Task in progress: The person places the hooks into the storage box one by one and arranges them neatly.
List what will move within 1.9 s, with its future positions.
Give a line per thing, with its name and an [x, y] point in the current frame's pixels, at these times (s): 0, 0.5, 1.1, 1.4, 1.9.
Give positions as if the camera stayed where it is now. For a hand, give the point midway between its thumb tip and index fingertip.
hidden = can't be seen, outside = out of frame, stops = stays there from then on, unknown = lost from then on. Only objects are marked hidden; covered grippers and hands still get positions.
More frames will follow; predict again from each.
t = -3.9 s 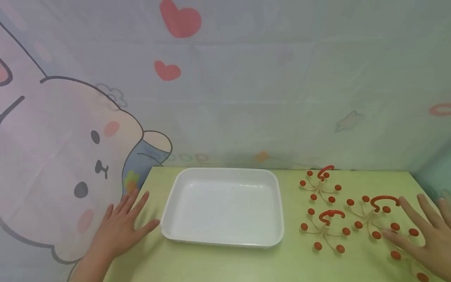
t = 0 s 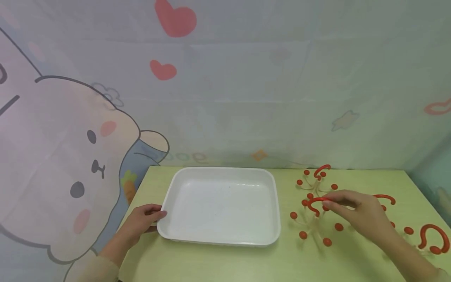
cream hanger with red hook and tips: [315, 219] [301, 204] [273, 193] [254, 191] [234, 190]
right hand: [316, 199] [301, 183] [270, 174] [251, 172] [228, 170]

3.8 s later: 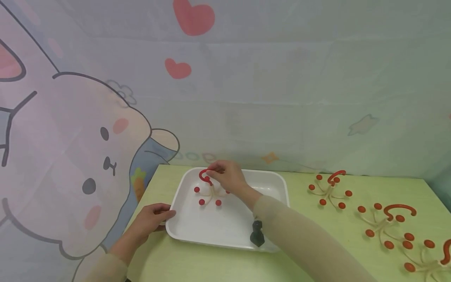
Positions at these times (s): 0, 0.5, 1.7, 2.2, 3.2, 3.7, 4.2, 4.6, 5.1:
right hand: [207, 170] [208, 169] [238, 170] [263, 174] [307, 174] [322, 172] [327, 171] stops

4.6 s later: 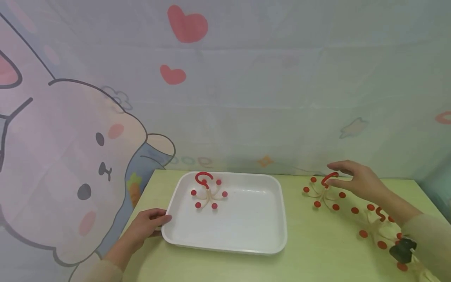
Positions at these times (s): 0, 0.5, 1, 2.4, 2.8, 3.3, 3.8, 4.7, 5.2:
cream hanger with red hook and tips: [324, 192] [324, 192] [324, 192] [315, 188] [304, 185] [285, 187] [264, 188] [249, 192] [247, 193]
right hand: [320, 172] [320, 173] [321, 175] [315, 168] [304, 163] [283, 164] [261, 166] [245, 173] [242, 175]

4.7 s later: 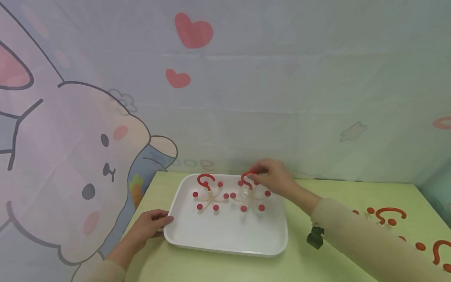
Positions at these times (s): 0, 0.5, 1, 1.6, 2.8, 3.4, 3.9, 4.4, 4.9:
right hand: [246, 175] [244, 177] [244, 177] [244, 179] [258, 179] [271, 185] [297, 185] [326, 188] [355, 191]

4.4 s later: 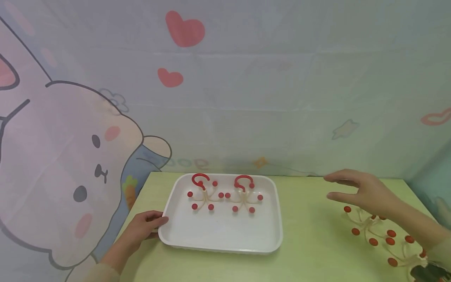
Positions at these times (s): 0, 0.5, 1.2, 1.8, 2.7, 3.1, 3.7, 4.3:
cream hanger with red hook and tips: [368, 223] [368, 223] [368, 223] [368, 223] [370, 221] [369, 221] [361, 217] [331, 207]
right hand: [319, 185] [347, 187] [369, 197] [374, 201] [371, 201] [369, 201] [360, 197] [336, 186]

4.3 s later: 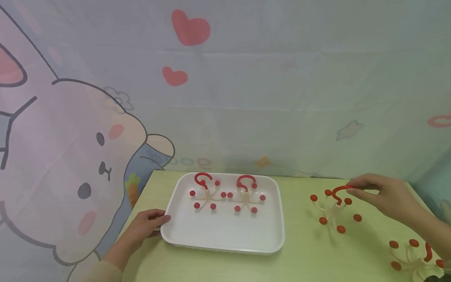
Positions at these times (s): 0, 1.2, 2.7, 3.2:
cream hanger with red hook and tips: [335, 208] [287, 204] [222, 213] [211, 214]
right hand: [339, 187] [287, 181] [219, 191] [207, 193]

